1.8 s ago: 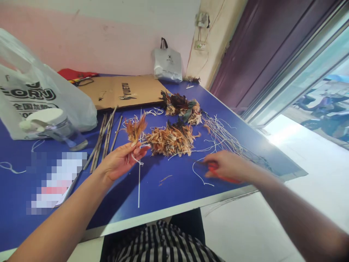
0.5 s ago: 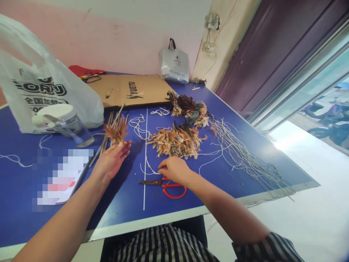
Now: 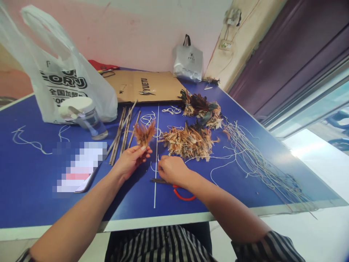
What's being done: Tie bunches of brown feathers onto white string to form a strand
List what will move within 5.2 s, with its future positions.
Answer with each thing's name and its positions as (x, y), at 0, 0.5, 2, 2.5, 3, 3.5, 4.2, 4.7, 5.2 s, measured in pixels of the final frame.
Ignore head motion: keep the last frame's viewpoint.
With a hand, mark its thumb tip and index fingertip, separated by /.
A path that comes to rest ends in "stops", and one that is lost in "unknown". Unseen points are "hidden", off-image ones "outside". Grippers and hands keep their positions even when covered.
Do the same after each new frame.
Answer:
small brown feather bunch: (145, 135) (145, 135) (156, 146) (157, 148) (158, 150) (164, 150) (157, 159) (157, 138) (156, 139)
short white string: (156, 164) (157, 157) (158, 160) (159, 162) (157, 162) (161, 164) (158, 163) (158, 152) (156, 152)
left hand: (147, 148)/(150, 148) (148, 149)/(152, 149) (155, 157)/(158, 159) (158, 160)/(159, 163) (156, 162)/(156, 167) (158, 161)/(162, 166) (157, 164)/(159, 171) (155, 152)/(158, 154) (156, 152)/(156, 152)
right hand: (161, 169)/(161, 171) (163, 153)/(163, 153) (161, 158)/(162, 159) (160, 157)/(162, 157) (160, 159)/(163, 162) (166, 158)/(163, 158) (158, 159)/(157, 160) (160, 150)/(160, 151) (157, 152)/(156, 153)

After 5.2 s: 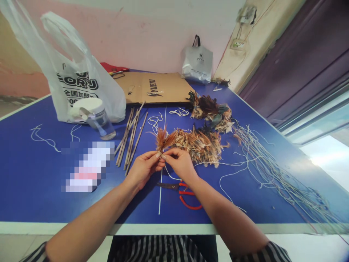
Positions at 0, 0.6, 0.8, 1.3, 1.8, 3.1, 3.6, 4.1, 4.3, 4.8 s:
small brown feather bunch: (163, 142) (163, 142) (162, 145) (163, 147) (163, 148) (161, 150) stops
left hand: (162, 156)/(163, 155) (162, 155)/(163, 157) (161, 156)/(161, 157) (159, 159)/(160, 158) (160, 159)/(160, 160) (163, 165)/(159, 161) (160, 161)/(159, 161) (159, 161)/(159, 159) (158, 159)/(156, 157) (159, 157)/(155, 156)

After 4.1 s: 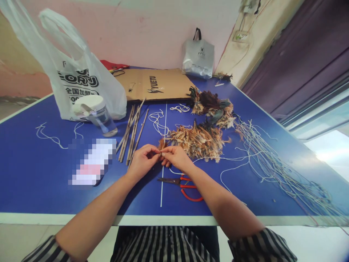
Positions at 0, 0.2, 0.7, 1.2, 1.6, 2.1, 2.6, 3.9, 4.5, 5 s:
left hand: (160, 156)/(161, 154) (159, 154)/(157, 153) (160, 152)/(157, 151) (162, 156)/(161, 156) (163, 154)/(161, 156) (164, 155)/(162, 159) (162, 153)/(161, 156) (161, 155)/(164, 155) (160, 156)/(161, 157) (154, 157)/(155, 160)
right hand: (163, 155)/(159, 154) (162, 156)/(161, 153) (164, 152)/(164, 154) (164, 152)/(164, 154) (164, 153)/(165, 156) (165, 151)/(163, 150) (163, 155)/(162, 156) (165, 157)/(162, 158) (165, 156)/(161, 155) (169, 158)/(166, 159)

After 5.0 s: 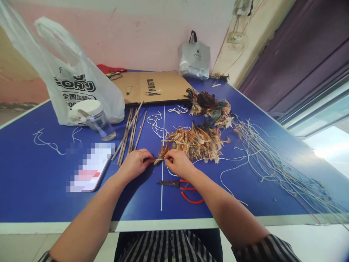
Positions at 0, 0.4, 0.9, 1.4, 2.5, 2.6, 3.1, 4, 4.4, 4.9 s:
left hand: (153, 160)/(154, 162) (153, 162)/(151, 167) (154, 160)/(152, 163) (154, 153)/(151, 155) (160, 165)/(162, 166) (160, 164)/(161, 165) (157, 165)/(157, 166) (158, 162)/(159, 162) (157, 155)/(155, 155) (160, 159)/(158, 158)

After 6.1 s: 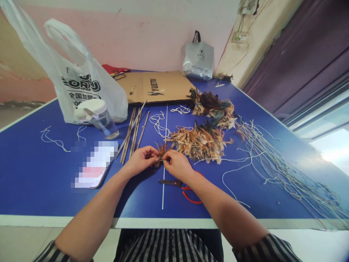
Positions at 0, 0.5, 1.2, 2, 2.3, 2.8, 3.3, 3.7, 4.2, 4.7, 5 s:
small brown feather bunch: (161, 154) (161, 154) (161, 155) (153, 129) stops
long white string: hidden hidden hidden hidden hidden (204, 131) (185, 125) (213, 77) (273, 147) hidden hidden
left hand: (160, 160)/(158, 156) (156, 162)/(155, 163) (160, 166)/(156, 167) (152, 138)/(148, 142) (153, 139)/(148, 139) (167, 142)/(168, 140) (166, 142)/(168, 140) (165, 142)/(166, 140) (162, 140)/(164, 139) (164, 141)/(164, 142) (170, 136)/(169, 138)
right hand: (165, 161)/(163, 161) (164, 161)/(163, 162) (166, 164)/(164, 164) (176, 158)/(178, 160) (192, 144)/(191, 147) (206, 134)/(203, 134) (190, 121)/(188, 122) (234, 44)/(226, 49) (286, 134)/(282, 133) (192, 139)/(188, 140) (185, 135)/(183, 136)

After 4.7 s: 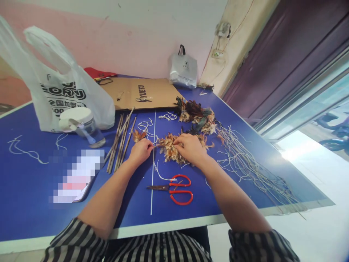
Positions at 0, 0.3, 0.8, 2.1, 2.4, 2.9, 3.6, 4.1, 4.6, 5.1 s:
left hand: (153, 147)/(153, 148) (158, 143)/(157, 145) (168, 156)/(168, 155) (166, 152)/(167, 150) (165, 152)/(165, 150) (167, 154)/(166, 153) (169, 153)/(167, 155) (168, 152)/(169, 153) (165, 151)/(165, 151) (167, 153)/(167, 154)
right hand: (178, 145)/(174, 146) (171, 141)/(170, 143) (169, 145)/(169, 148) (176, 147)/(178, 152) (171, 150)/(172, 154) (170, 152)/(169, 155) (170, 150)/(171, 156) (170, 154)/(165, 152) (173, 150)/(170, 149) (170, 156)/(167, 158)

